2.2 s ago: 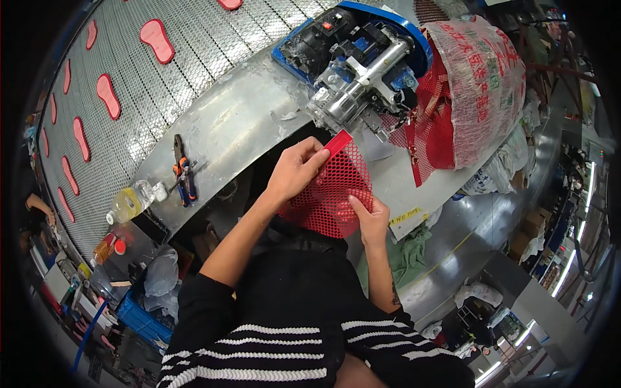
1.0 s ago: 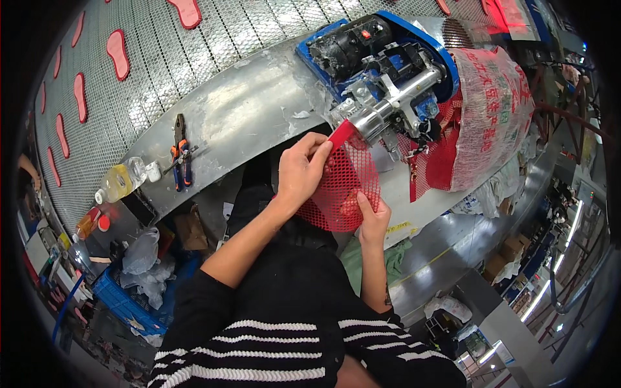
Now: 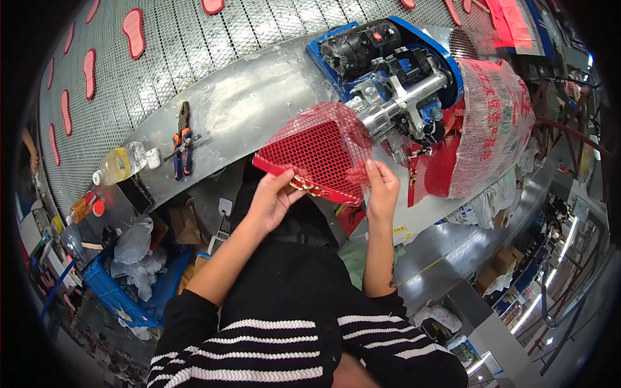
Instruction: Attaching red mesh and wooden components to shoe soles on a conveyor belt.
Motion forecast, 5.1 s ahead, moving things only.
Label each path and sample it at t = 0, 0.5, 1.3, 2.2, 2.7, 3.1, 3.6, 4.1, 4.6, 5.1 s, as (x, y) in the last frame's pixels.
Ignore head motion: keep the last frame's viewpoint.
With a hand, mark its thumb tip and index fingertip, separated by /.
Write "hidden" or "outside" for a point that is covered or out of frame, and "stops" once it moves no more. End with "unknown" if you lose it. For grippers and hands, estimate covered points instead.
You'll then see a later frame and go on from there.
red mesh shoe upper with strap: (315, 155) (319, 141) (320, 204) (408, 256) (383, 242) (283, 195) (223, 33) outside outside outside
left hand: (289, 171)/(293, 167) (289, 167)/(297, 162) (300, 234)/(323, 217) (367, 303)/(386, 294) (335, 295)/(354, 290) (244, 261)/(260, 246) (230, 68)/(228, 11) (200, 41)/(199, 15) (198, 53)/(197, 36) (181, 62)/(182, 45)
right hand: (368, 163)/(361, 161) (356, 157)/(349, 158) (450, 235)/(381, 159) (475, 308)/(465, 250) (470, 311)/(455, 245) (442, 281)/(354, 144) (256, 31)/(254, 23) outside outside outside

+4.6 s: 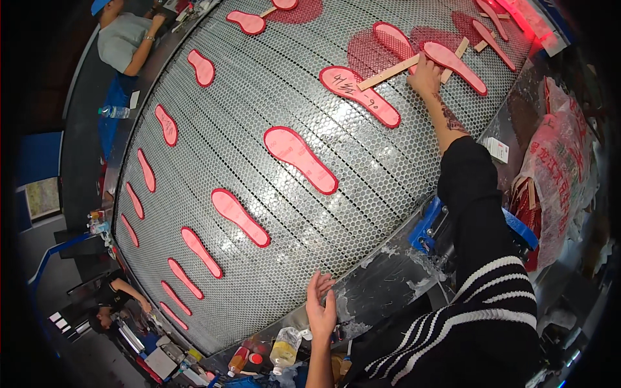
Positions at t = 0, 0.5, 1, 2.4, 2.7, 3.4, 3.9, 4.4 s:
red mesh shoe upper with strap: hidden hidden hidden (497, 327) (465, 343) (459, 328) (449, 319) (438, 318)
pink insole with red edge: (398, 45) (444, 27) (430, 77) stops
left hand: (331, 291)/(317, 271) (319, 299)/(308, 281) (318, 323)/(307, 307) (485, 348)/(491, 330) (461, 344)/(467, 335) (458, 319)/(456, 325) (439, 311)/(442, 314) (418, 327)/(423, 323)
right hand: (410, 76)/(422, 52) (459, 43)/(463, 33) (439, 100)/(456, 69) (484, 341)/(493, 332) (472, 341)/(489, 322) (472, 328)/(473, 324) (472, 316)/(470, 312) (474, 308)/(471, 306)

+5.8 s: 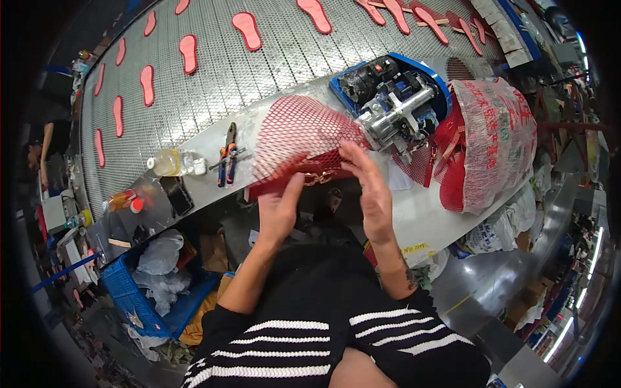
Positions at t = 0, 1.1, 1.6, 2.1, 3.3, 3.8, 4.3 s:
red mesh shoe upper with strap: (306, 144) (411, 185) (395, 190) (288, 146) (377, 18) stops
pink insole with handwriting: (371, 11) (371, 11) (371, 11) (371, 11) (384, 7) outside (388, 28)
left hand: (302, 175)/(308, 158) (408, 267)/(429, 253) (397, 250)/(417, 230) (306, 193)/(295, 146) (247, 96)/(240, 90) (237, 98)/(237, 91) (222, 107)/(221, 99)

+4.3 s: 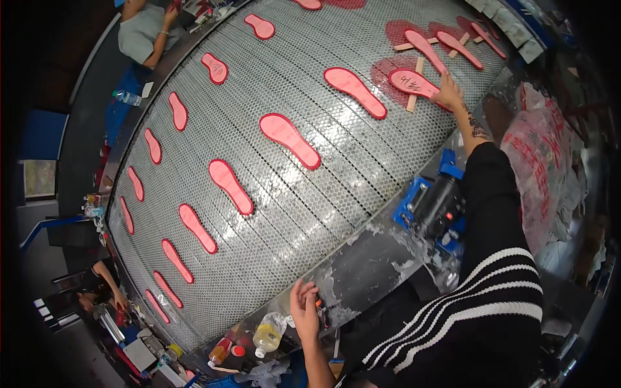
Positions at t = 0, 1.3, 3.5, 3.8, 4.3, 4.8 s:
red mesh shoe upper with strap: hidden hidden (451, 308) (453, 307) (449, 298) (433, 287)
pink insole with handwriting: (419, 87) (460, 81) stops
left hand: (312, 291)/(302, 278) (448, 323)/(448, 317) (450, 297)/(450, 303) (450, 297)/(451, 302) (439, 286)/(442, 289) (410, 290)/(413, 286)
right hand: (436, 95)/(447, 68) (524, 234)/(527, 231) (462, 322)/(461, 316) (466, 319)/(465, 312) (469, 306)/(467, 300) (464, 287)/(460, 285)

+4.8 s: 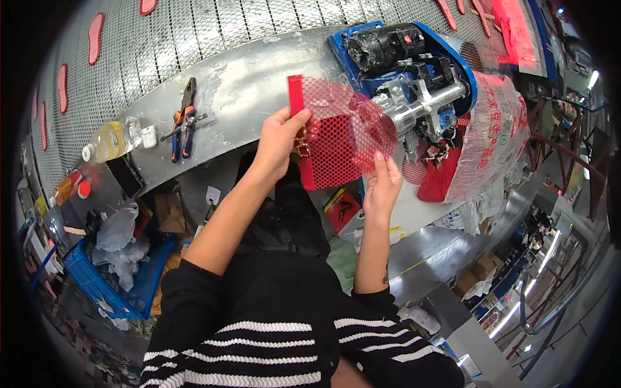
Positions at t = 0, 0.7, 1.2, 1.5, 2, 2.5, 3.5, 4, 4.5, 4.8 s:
red mesh shoe upper with strap: (338, 133) (332, 130) (316, 130) (263, 99) outside outside stops
red mesh shoe upper with gold buckle: hidden hidden hidden hidden hidden hidden hidden (445, 190) (452, 182) (456, 212)
left hand: (306, 112)/(312, 113) (304, 154)/(312, 146) (289, 146)/(302, 140) (225, 122)/(240, 114) outside outside/(240, 4) (194, 69)/(205, 68) (178, 127)/(180, 143) (277, 168)/(282, 171) (376, 199)/(376, 200)
right hand: (381, 154)/(374, 150) (377, 161)/(367, 157) (352, 117)/(338, 124) (301, 132)/(294, 108) outside outside outside (406, 175)/(418, 172) (446, 197)/(455, 192) (470, 226)/(469, 223)

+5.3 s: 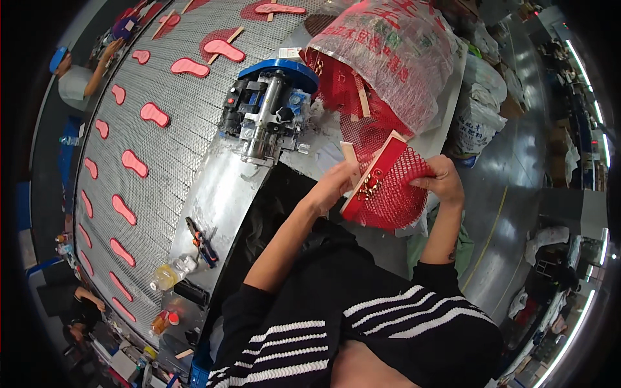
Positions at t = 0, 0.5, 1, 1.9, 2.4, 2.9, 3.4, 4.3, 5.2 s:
red mesh shoe upper with strap: (363, 144) (337, 191) (314, 205) (300, 207) (291, 183) (274, 184) (274, 179) (214, 197) (215, 72)
red mesh shoe upper with gold buckle: (390, 186) (388, 117) (388, 117) (388, 117) (388, 117) (388, 117) (388, 117) (388, 117) hidden
left hand: (356, 164)/(366, 160) (321, 217)/(329, 209) (264, 221)/(271, 194) (269, 184)/(277, 185) (248, 176)/(257, 177) (235, 198)/(239, 193) (259, 208)/(269, 197) (196, 200)/(202, 193) (175, 194)/(178, 191)
right hand: (411, 183)/(408, 176) (411, 123)/(398, 120) (338, 190)/(322, 181) (306, 199)/(301, 196) (298, 183)/(295, 185) (290, 172)/(287, 176) (306, 179)/(302, 182) (206, 192)/(187, 180) (209, 47)/(214, 32)

